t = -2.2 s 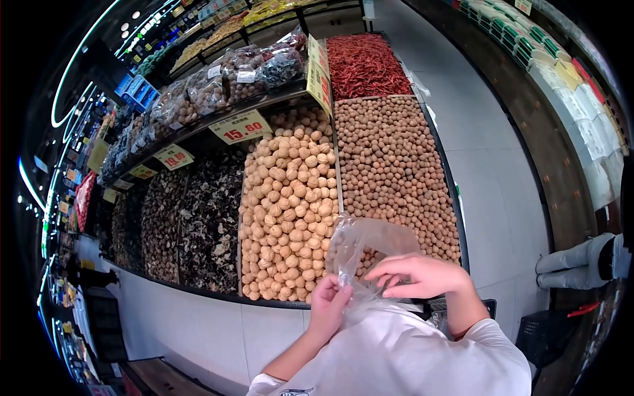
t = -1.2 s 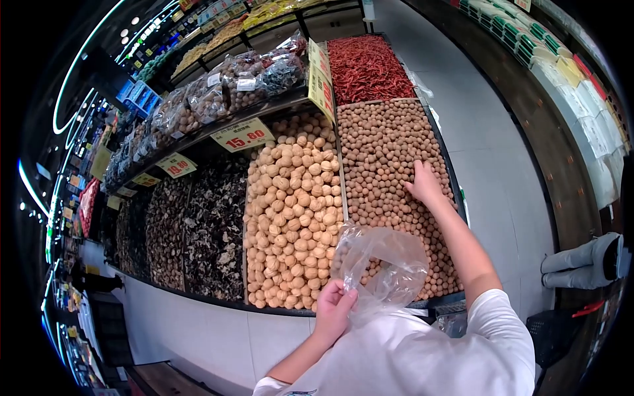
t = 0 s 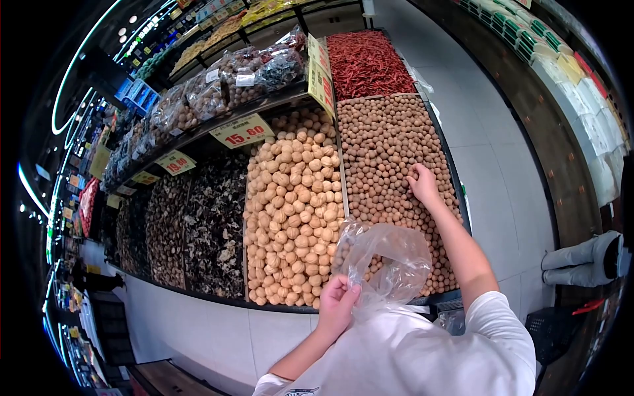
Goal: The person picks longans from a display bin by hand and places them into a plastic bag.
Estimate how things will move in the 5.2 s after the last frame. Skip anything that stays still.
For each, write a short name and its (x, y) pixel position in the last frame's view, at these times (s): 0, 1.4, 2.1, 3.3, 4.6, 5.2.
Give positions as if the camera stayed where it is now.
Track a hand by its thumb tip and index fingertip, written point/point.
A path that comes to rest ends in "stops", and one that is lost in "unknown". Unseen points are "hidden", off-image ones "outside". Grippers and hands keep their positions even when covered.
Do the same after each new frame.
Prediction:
clear plastic bag: (381, 265) (380, 273) (372, 287) (369, 280) (363, 271) (367, 270)
left hand: (357, 286)/(354, 288) (348, 291)/(347, 294) (355, 311)/(354, 313) (336, 317)/(333, 319) (352, 305)/(347, 307) (358, 302)/(351, 304)
right hand: (408, 177)/(411, 171) (412, 184)/(415, 181) (414, 300)/(415, 298) (427, 269)/(431, 264) (373, 218)/(381, 205) (378, 215)/(381, 207)

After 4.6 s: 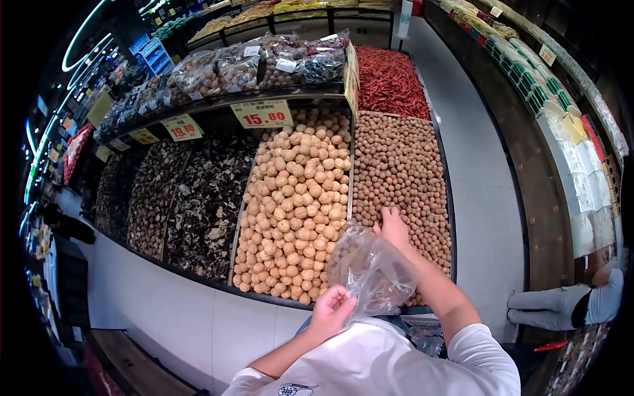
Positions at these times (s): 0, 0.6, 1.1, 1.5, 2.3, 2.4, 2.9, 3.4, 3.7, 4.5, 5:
clear plastic bag: (371, 269) (375, 268) (366, 259) (368, 259) (350, 261) (350, 262) stops
handful of longans: hidden hidden (386, 218) (426, 247) (370, 283) (371, 281) hidden hidden hidden hidden hidden
left hand: (355, 300)/(350, 302) (362, 298)/(355, 299) (359, 285)/(355, 283) (359, 284)/(356, 282) (354, 290)/(354, 288) (354, 293)/(352, 291) (357, 318)/(351, 315) (352, 317)/(348, 312) (353, 316)/(349, 312) (358, 311)/(353, 308) (358, 310)/(354, 308)
right hand: (375, 225)/(384, 214) (380, 223)/(384, 216) (383, 220)/(385, 214) (430, 232)/(425, 233) (368, 267)/(360, 266) (366, 264)/(358, 261) (349, 271)/(347, 252) (384, 305)/(375, 286) (412, 231)/(408, 213) (382, 212)/(374, 201) (382, 209)/(379, 206)

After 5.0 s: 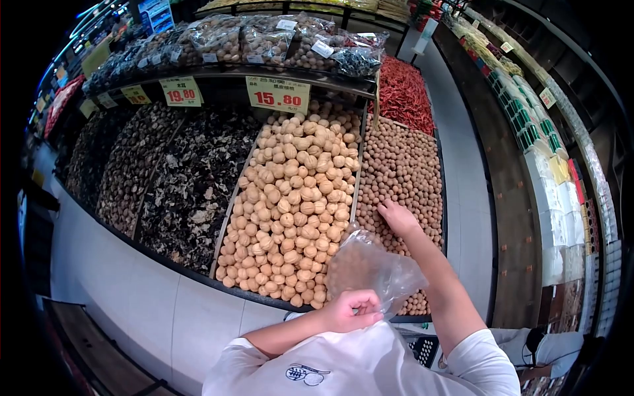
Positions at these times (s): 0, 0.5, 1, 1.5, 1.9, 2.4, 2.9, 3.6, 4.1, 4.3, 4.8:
handful of longans: hidden (421, 233) (435, 308) hidden hidden hidden hidden hidden hidden hidden hidden
right hand: (387, 216)/(384, 212) (429, 224)/(425, 222) (439, 295)/(431, 305) (376, 283)/(373, 271) (376, 280)/(374, 264) (464, 234)/(460, 234) (375, 216)/(387, 206) (372, 219)/(380, 210) (377, 216)/(379, 208) stops

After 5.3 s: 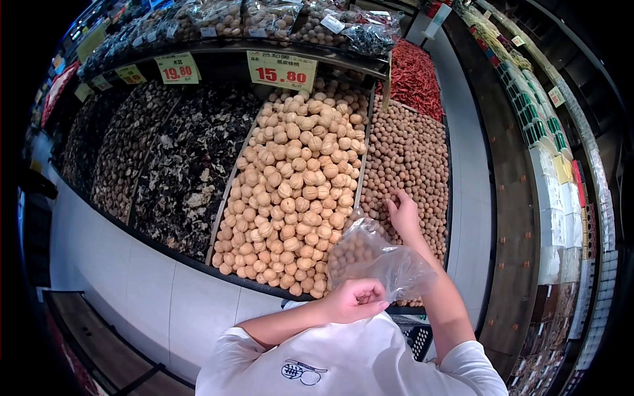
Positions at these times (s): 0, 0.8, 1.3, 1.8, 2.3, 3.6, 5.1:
clear plastic bag: (377, 261) (394, 274) (394, 276) (387, 270) (392, 266) (383, 256) (400, 272)
handful of longans: (394, 199) (457, 290) (393, 298) hidden hidden hidden hidden
left hand: (385, 307)/(382, 306) (387, 306)/(382, 307) (391, 310)/(386, 310) (387, 316)/(381, 315) (388, 308)/(385, 308) (387, 293)/(382, 293) (392, 305)/(387, 306)
right hand: (389, 201)/(392, 195) (466, 283)/(458, 277) (396, 279)/(389, 274) (384, 264)/(378, 256) (387, 279)/(382, 261) (364, 208)/(376, 191) (452, 274)/(446, 269)

